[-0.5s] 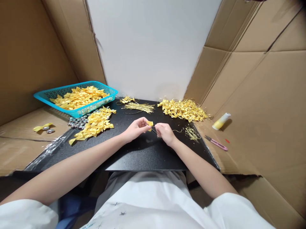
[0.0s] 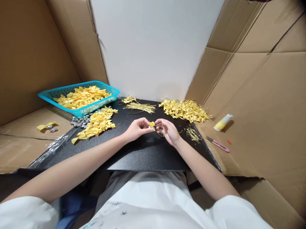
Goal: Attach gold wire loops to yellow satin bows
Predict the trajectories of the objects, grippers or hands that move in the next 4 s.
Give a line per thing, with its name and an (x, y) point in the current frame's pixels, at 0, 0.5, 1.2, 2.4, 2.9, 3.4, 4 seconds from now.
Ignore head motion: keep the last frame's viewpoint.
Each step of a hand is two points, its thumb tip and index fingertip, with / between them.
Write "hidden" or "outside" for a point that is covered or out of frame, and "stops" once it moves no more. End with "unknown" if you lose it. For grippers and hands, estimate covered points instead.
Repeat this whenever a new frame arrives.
yellow satin bow with silver bell: (152, 125) (154, 129) (154, 127) (156, 129) (152, 130) (151, 128) (148, 134)
thin gold wire: (163, 135) (160, 133) (161, 134) (163, 135) (172, 125) (171, 137) (170, 139)
right hand: (161, 121)/(160, 125) (158, 121)/(164, 128) (161, 119)/(166, 127) (164, 119)/(167, 125) (196, 110)/(193, 113) (202, 128)/(202, 127) (215, 138)/(211, 140)

